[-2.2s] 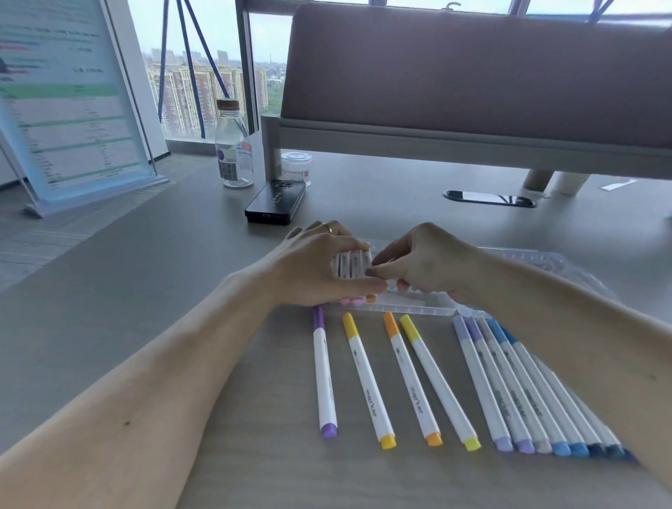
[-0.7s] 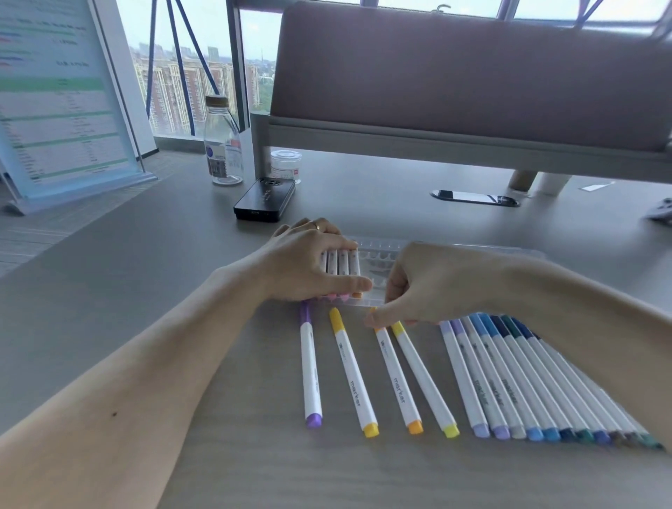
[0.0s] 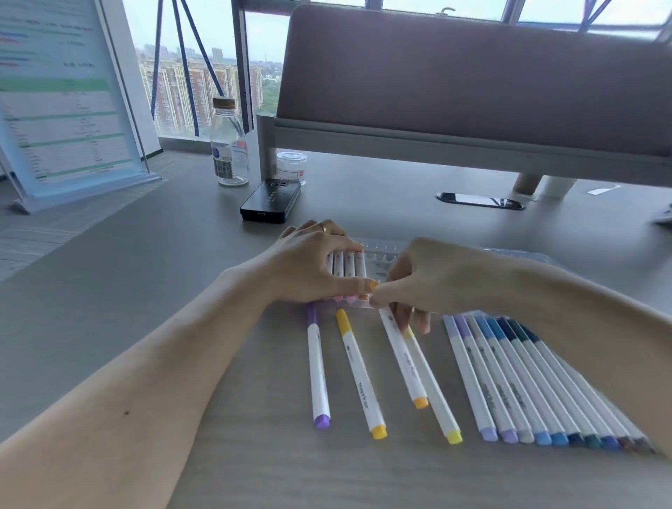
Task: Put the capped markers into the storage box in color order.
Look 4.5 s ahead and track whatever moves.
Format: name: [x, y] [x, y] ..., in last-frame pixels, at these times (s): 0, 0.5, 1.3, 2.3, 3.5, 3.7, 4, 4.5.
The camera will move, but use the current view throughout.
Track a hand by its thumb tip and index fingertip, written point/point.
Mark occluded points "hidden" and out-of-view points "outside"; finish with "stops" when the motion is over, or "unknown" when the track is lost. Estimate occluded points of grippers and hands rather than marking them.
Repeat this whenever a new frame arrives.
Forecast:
orange-capped marker: [398, 345] [389, 264] [365, 260] [364, 272] stops
golden-yellow-capped marker: [361, 375] [361, 375] [361, 375] [361, 375] [361, 375] [383, 368] [383, 314] [390, 247]
left hand: [374, 285]/[365, 246] [374, 287]/[360, 248] [378, 277]/[368, 216] [378, 282]/[364, 247] stops
right hand: [368, 298]/[394, 324] [390, 246]/[383, 250] [354, 247]/[362, 256] [360, 276]/[369, 275] [326, 337]/[345, 342] [353, 337]/[372, 348] [366, 276]/[379, 305] [388, 238]/[384, 243]

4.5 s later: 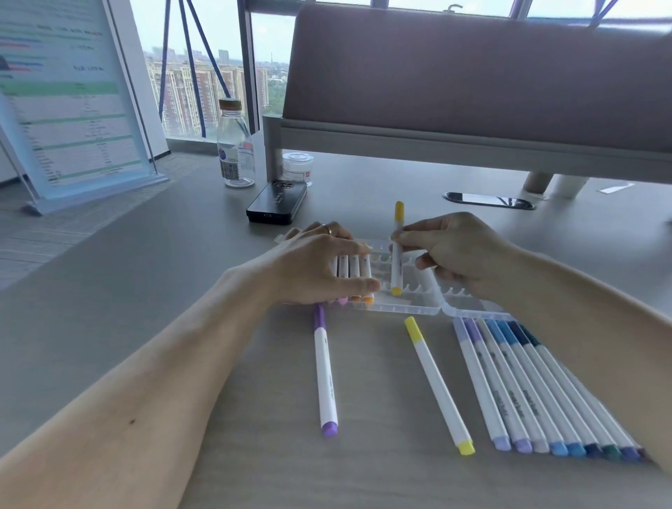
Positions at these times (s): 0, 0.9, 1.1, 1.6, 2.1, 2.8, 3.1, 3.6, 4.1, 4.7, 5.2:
golden-yellow-capped marker: [398, 249] [377, 272] stops
lemon-yellow-capped marker: [439, 385] [439, 385] [439, 385] [439, 385] [439, 385] [439, 385] [439, 385] [439, 384] [411, 301] [408, 268] [399, 250]
left hand: [380, 282]/[370, 251] [392, 284]/[379, 240] [393, 285]/[378, 239] [391, 286]/[377, 242] [394, 288]/[377, 247] [393, 290]/[376, 247] [393, 287]/[376, 246] [394, 287]/[378, 246] [394, 287]/[376, 246] [386, 278]/[373, 248] [383, 250]/[372, 222]
right hand: [396, 240]/[391, 245] [373, 268]/[380, 275] [371, 272]/[379, 278] [369, 271]/[376, 272] [370, 275]/[379, 275] [386, 249]/[399, 258] [396, 289]/[439, 311] [400, 340]/[437, 354] [410, 263]/[405, 281] [396, 240]/[399, 251] [380, 216]/[395, 234]

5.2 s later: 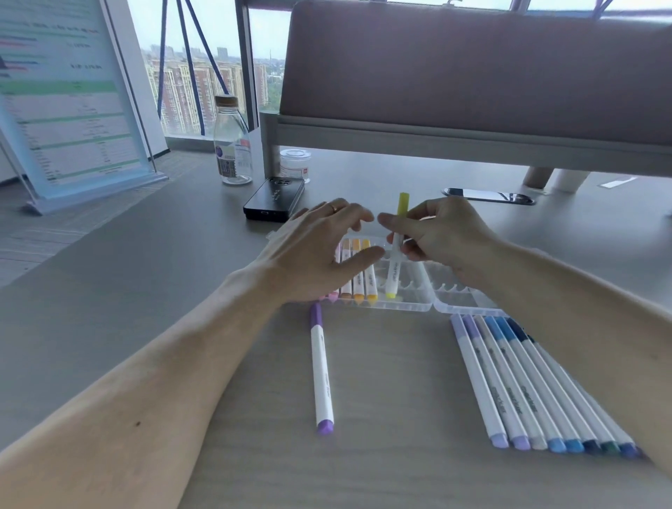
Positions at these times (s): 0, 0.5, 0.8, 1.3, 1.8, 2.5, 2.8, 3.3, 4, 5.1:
lemon-yellow-capped marker: [397, 247] [382, 269] stops
purple-capped marker: [320, 368] [320, 368] [320, 368] [320, 368] [320, 368] [320, 368] [320, 368] [377, 366] [420, 265] [414, 253]
left hand: [380, 246]/[369, 218] [390, 286]/[381, 229] [393, 283]/[379, 242] [393, 286]/[378, 243] [393, 287]/[380, 244] [390, 282]/[379, 244] [371, 280]/[381, 245] [390, 286]/[380, 245] [401, 287]/[381, 245] [427, 296]/[426, 219]
right hand: [377, 212]/[392, 230] [368, 254]/[383, 263] [377, 267]/[387, 275] [379, 272]/[388, 277] [379, 272]/[389, 277] [371, 278]/[402, 305] [313, 330]/[364, 359] [366, 340]/[396, 358] [420, 259]/[411, 268] [396, 255]/[418, 272]

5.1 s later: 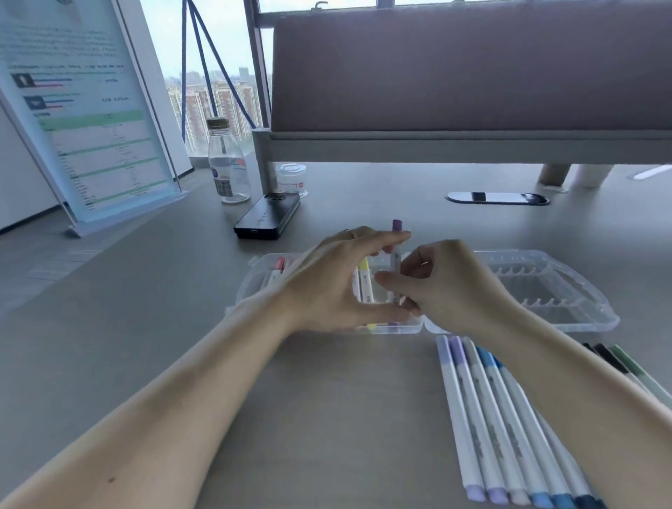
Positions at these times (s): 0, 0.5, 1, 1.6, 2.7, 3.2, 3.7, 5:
purple-capped marker: [395, 271] [378, 286] stops
light-purple-capped marker: [476, 418] [476, 418] [476, 418] [476, 418] [465, 416] [460, 415] [460, 383] [395, 269]
left hand: [407, 317]/[406, 233] [396, 311]/[386, 247] [398, 311]/[379, 257] [398, 314]/[379, 261] [403, 313]/[384, 263] [401, 314]/[383, 262] [404, 312]/[384, 262] [404, 284]/[386, 214]
right hand: [376, 273]/[401, 290] [378, 289]/[385, 284] [390, 292]/[380, 279] [395, 289]/[376, 284] [441, 350]/[471, 364] [428, 346]/[475, 359] [418, 316]/[457, 358] [395, 257]/[391, 260]

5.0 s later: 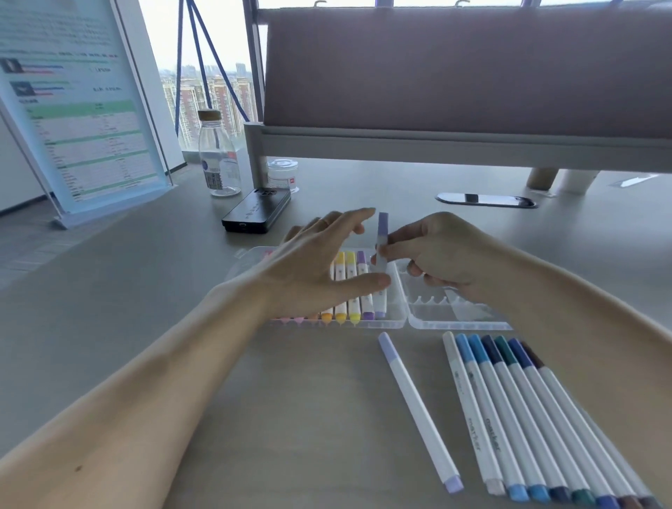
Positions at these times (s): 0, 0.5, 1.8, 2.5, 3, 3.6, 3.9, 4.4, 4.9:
light-purple-capped marker: [381, 264] [378, 281] stops
pale-lavender-capped marker: [419, 412] [419, 412] [419, 412] [419, 412] [424, 377] [403, 247] [416, 245] [397, 263] [388, 285]
left hand: [389, 279]/[375, 210] [393, 308]/[378, 243] [394, 307]/[377, 252] [398, 307]/[377, 257] [396, 310]/[376, 258] [395, 307]/[378, 256] [388, 278]/[374, 250] [409, 311]/[402, 209] [406, 305]/[387, 246]
right hand: [382, 253]/[378, 256] [374, 278]/[379, 270] [367, 289]/[382, 276] [373, 364]/[423, 375] [391, 337]/[418, 368] [403, 235]/[391, 241] [419, 234]/[411, 240] [398, 252]/[395, 259] [389, 290]/[395, 274]

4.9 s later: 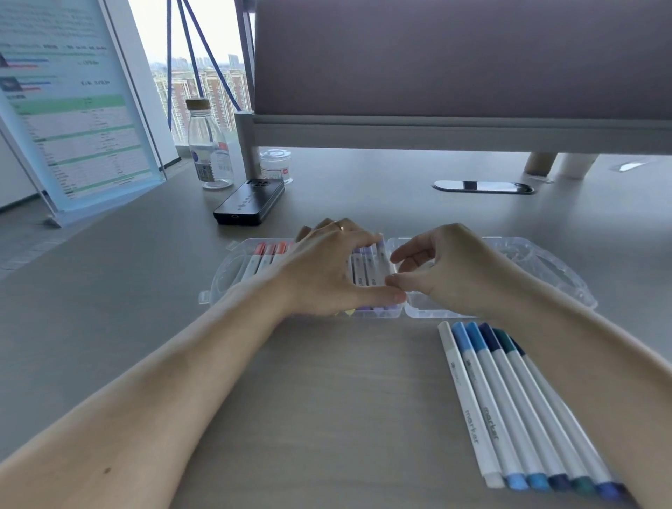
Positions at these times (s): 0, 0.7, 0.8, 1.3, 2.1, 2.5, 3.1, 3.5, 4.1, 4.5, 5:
black-capped marker: hidden hidden hidden [649, 415] [649, 415] [641, 413] [635, 405] [636, 398] [480, 237] [445, 260] [437, 276]
left hand: [402, 294]/[382, 234] [402, 295]/[383, 242] [404, 294]/[383, 244] [405, 296]/[383, 246] [413, 297]/[388, 249] [413, 296]/[388, 247] [430, 295]/[403, 247] [435, 293]/[412, 245] [457, 273]/[428, 235] [455, 289]/[441, 206] [455, 286]/[424, 243]
right hand: [385, 279]/[391, 263] [384, 279]/[392, 264] [384, 260]/[394, 256] [449, 247]/[473, 273] [598, 348]/[651, 367] [591, 338]/[641, 344] [578, 332]/[622, 339] [563, 323]/[626, 347] [474, 197]/[464, 215] [431, 230]/[429, 239] [427, 266]/[430, 255]

